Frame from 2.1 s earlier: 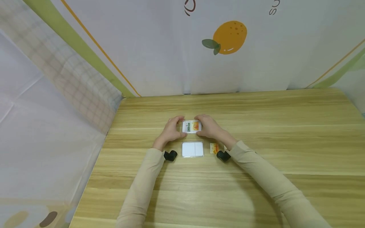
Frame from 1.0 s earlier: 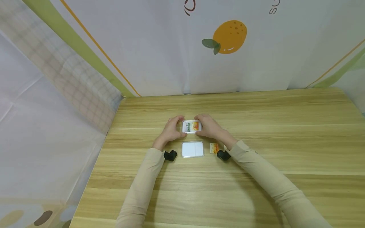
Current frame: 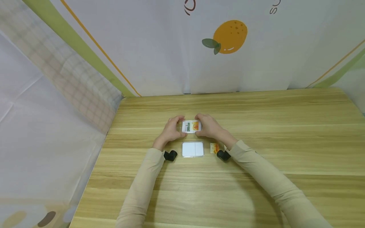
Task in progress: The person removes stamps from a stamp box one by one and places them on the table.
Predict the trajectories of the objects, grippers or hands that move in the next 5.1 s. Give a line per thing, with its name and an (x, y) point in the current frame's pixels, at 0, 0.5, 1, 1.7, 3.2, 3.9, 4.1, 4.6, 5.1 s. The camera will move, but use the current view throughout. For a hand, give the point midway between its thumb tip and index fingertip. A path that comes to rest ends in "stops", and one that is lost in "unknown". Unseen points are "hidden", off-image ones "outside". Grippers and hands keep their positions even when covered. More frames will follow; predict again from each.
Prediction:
clear plastic stamp box lid: (192, 127) (191, 127) (191, 127) (190, 126) (191, 125) (194, 125) (195, 124) (199, 123) (205, 122)
right hand: (193, 126) (192, 126) (192, 127) (190, 126) (194, 126) (197, 125) (198, 124) (203, 123) (208, 123)

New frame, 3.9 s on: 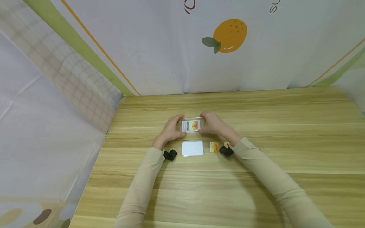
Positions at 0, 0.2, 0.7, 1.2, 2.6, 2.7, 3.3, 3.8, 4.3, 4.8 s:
clear plastic stamp box lid: (194, 124) (195, 123) (199, 122) (205, 121) (218, 120) (219, 120) (224, 121) (230, 122) (235, 123) (239, 125)
right hand: (197, 124) (198, 124) (202, 123) (208, 122) (224, 121) (225, 121) (232, 120) (238, 122) (242, 124) (247, 125)

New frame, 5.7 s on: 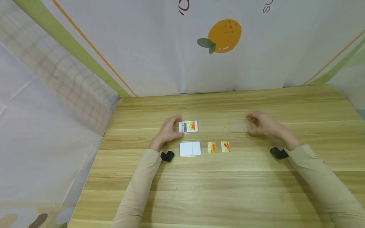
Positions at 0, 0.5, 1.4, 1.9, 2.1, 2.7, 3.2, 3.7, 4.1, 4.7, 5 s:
right hand: (245, 125) (245, 126) (243, 122) (236, 120) (233, 120) (222, 119) (216, 119) (211, 119) (206, 119) (200, 120) (197, 120)

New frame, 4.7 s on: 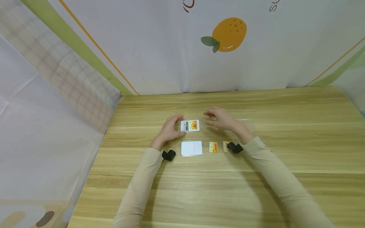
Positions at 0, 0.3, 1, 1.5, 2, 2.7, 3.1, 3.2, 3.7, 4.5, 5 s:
right hand: (202, 119) (200, 119) (195, 120) (193, 122) (192, 122) (193, 123) stops

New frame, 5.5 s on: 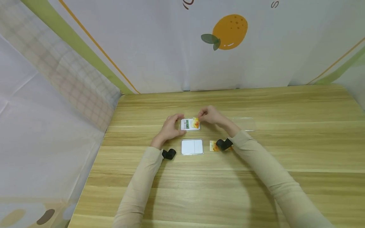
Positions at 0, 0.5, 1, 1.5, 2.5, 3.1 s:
yellow and orange stamp: (196, 123) (199, 123) (205, 124) (209, 123) (219, 122) hidden
right hand: (196, 120) (200, 120) (205, 118) (209, 117) (219, 116) unknown

